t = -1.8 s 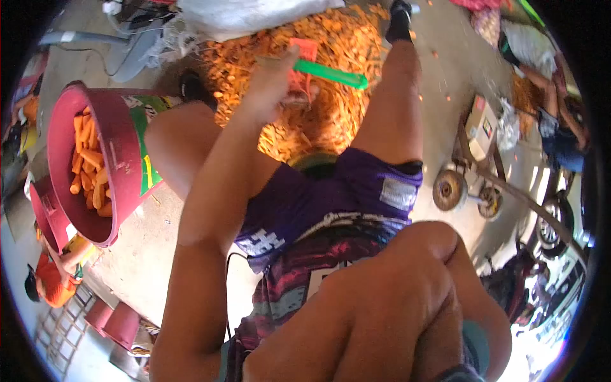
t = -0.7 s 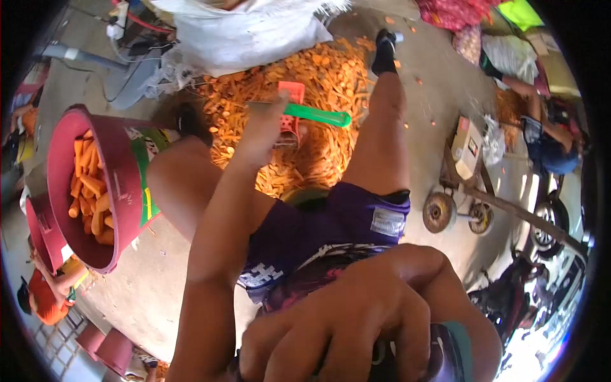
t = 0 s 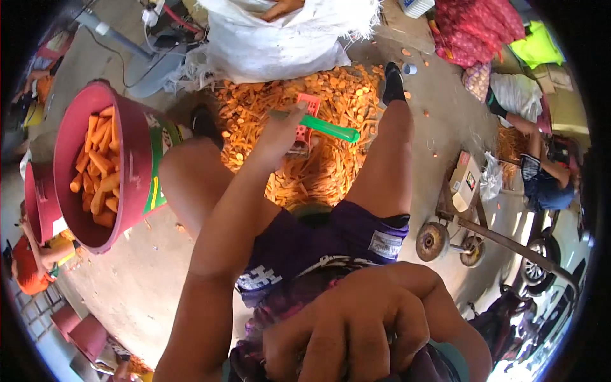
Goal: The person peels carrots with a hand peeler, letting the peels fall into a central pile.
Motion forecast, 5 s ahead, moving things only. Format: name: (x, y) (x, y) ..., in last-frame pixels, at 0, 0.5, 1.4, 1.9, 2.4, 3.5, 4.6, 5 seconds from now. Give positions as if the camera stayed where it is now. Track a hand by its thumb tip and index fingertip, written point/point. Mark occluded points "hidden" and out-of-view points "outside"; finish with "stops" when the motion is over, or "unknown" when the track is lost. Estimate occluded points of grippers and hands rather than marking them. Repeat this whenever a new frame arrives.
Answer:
red-orange hand peeler: (305, 124) (299, 127) (342, 50) (354, 47) (308, 86) (313, 89) (300, 102) (319, 69)
green-handled knife: (313, 123) (310, 124) (360, 45) (362, 31) (318, 68) (335, 74) (320, 86) (346, 61)
thick tapered carrot: hidden hidden outside outside (294, 62) (265, 99) (282, 116) (281, 123)
left hand: (303, 102)/(309, 114) (295, 102)/(303, 114) (344, 59)/(337, 63) outside (291, 74)/(284, 77) (250, 84)/(262, 78) (273, 93)/(286, 87) (272, 99)/(285, 93)
right hand: (421, 361)/outside (345, 247)/(332, 233) (352, 54)/(352, 44) (365, 39)/(358, 32) (320, 73)/(315, 60) (316, 97)/(320, 70) (302, 109)/(303, 84) (320, 75)/(330, 57)

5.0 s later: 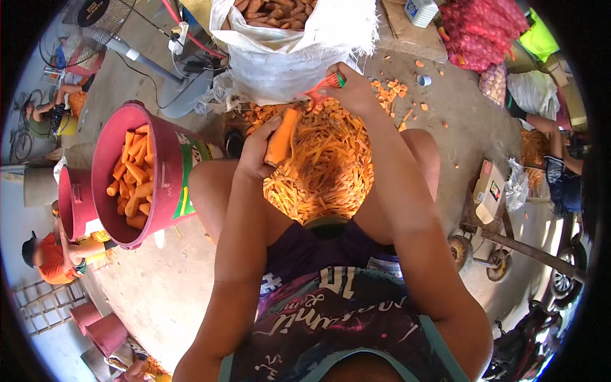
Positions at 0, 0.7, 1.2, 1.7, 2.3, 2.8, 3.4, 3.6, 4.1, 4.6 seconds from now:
red-orange hand peeler: (317, 89) (317, 88) (311, 96) (301, 108) (301, 110) (295, 124) (292, 123) (310, 94) (297, 113) (291, 126)
green-handled knife: (340, 79) (341, 78) (332, 82) (319, 93) (320, 95) (310, 105) (309, 107) (332, 81) (314, 98) (307, 107)
right hand: (317, 94)/(327, 77) (315, 93)/(325, 76) (313, 100)/(318, 81) (301, 115)/(302, 94) (301, 115)/(303, 94) (296, 128)/(294, 105) (295, 128)/(294, 103) (309, 99)/(316, 79) (299, 119)/(300, 97) (294, 125)/(296, 100)

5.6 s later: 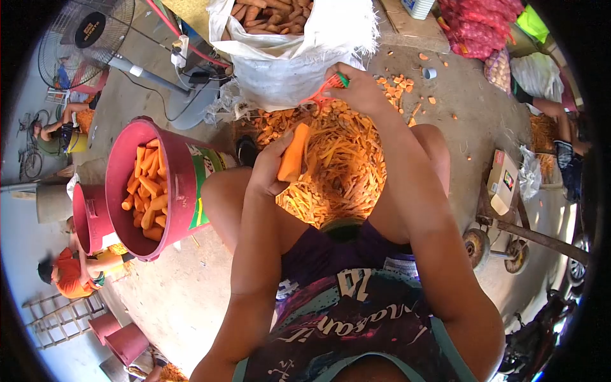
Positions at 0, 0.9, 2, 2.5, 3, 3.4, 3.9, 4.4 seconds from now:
red-orange hand peeler: (323, 92) (304, 127) hidden hidden hidden hidden (261, 138) (264, 110)
green-handled knife: (343, 79) (323, 116) (289, 130) (283, 123) (287, 118) (282, 125) (291, 121) (306, 101)
thick tapered carrot: (293, 154) (264, 131) (260, 121) (260, 118) (258, 121) (252, 114) (222, 120) (143, 165)
left hand: (284, 129)/(299, 128) (249, 118)/(260, 108) (247, 113)/(261, 104) (247, 112)/(261, 106) (248, 116)/(260, 102) (251, 112)/(263, 96) (202, 123)/(218, 107) (175, 129)/(202, 95)
right hand: (323, 97)/(329, 82) (312, 130)/(325, 114) (272, 151)/(294, 134) (266, 140)/(282, 121) (269, 147)/(285, 120) (266, 144)/(286, 131) (268, 129)/(291, 127) (290, 96)/(298, 107)

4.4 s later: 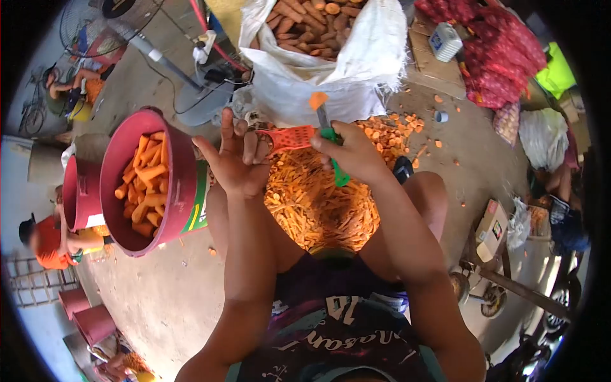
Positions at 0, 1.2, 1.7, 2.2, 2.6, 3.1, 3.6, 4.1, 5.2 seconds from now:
red-orange hand peeler: (286, 139) (366, 123) (330, 142) (322, 163) (315, 165) (348, 123) (319, 162) (314, 162) (337, 130)
green-handled knife: (329, 139) (379, 113) (345, 133) (342, 146) (337, 148) (372, 117) (340, 145) (337, 148) (364, 121)
long slender carrot: hidden (310, 62) (307, 126) (281, 152) (301, 157) (305, 182) (304, 166) (287, 161) (289, 165)
left hand: (191, 141)/(226, 111) (298, 68)/(296, 55) (306, 134)/(305, 140) (273, 140)/(282, 130) (294, 147)/(303, 132) (300, 161)/(311, 148) (299, 150)/(306, 137) (281, 146)/(286, 134) (286, 150)/(295, 137)
right hand: (316, 133)/(320, 143) (381, 120)/(379, 113) (343, 137)/(340, 127) (330, 164)/(326, 147) (319, 169)/(324, 144) (348, 128)/(360, 114) (322, 163)/(328, 138) (321, 163)/(328, 137) (340, 134)/(350, 117)

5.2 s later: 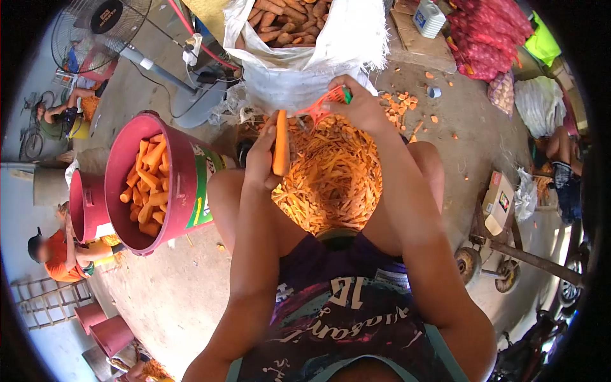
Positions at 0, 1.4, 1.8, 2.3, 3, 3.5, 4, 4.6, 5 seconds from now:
red-orange hand peeler: (322, 105) (299, 139) (326, 101) (317, 115) (327, 100) (306, 136) (303, 148) (305, 152) (336, 120)
green-handled knife: (347, 94) (321, 122) (350, 91) (338, 102) (350, 90) (324, 119) (320, 129) (320, 133) (348, 108)
long slender carrot: (281, 143) (281, 143) (290, 153) (292, 153) (292, 152) (289, 146) (288, 146) (291, 150) (295, 157)
left hand: (275, 129)/(284, 117) (272, 128)/(279, 118) (284, 131)/(291, 118) (286, 131)/(297, 124) (284, 132)/(296, 132) (280, 127)/(294, 127) (281, 128)/(295, 127) (284, 128)/(299, 130) (289, 132)/(301, 138)
right hand: (325, 108)/(334, 92) (306, 136)/(306, 115) (326, 104)/(333, 89) (316, 123)/(319, 100) (326, 105)/(335, 85) (310, 139)/(312, 112) (308, 150)/(305, 124) (308, 150)/(308, 124) (342, 115)/(345, 99)

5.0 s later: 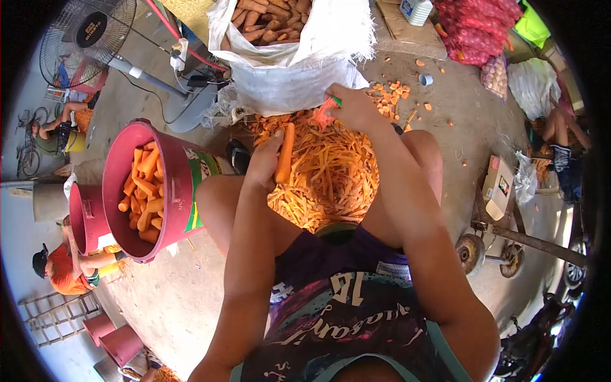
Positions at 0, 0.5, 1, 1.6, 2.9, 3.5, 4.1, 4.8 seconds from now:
red-orange hand peeler: (325, 114) (303, 142) (325, 141) (327, 114) (328, 113) (301, 134) (300, 127) (305, 115)
green-handled knife: (336, 100) (309, 127) (319, 121) (329, 99) (335, 97) (305, 120) (320, 105) (327, 100)
long slender carrot: (285, 154) (286, 133) (281, 133) hidden hidden hidden hidden hidden
brownish carrot: hidden hidden hidden hidden (238, 63) (281, 127) (278, 132) (281, 137)
left hand: (278, 129)/(291, 134) (290, 127)/(295, 131) (282, 136)/(282, 129) (234, 59)/(240, 57) (239, 57)/(245, 55) (291, 128)/(286, 127) (266, 117)/(272, 103) (272, 119)/(286, 113)
right hand: (331, 108)/(332, 91) (309, 133)/(305, 120) (333, 131)/(329, 125) (335, 101)/(332, 100) (335, 101)/(329, 95) (313, 123)/(306, 116) (305, 128)/(307, 99) (312, 113)/(319, 89)

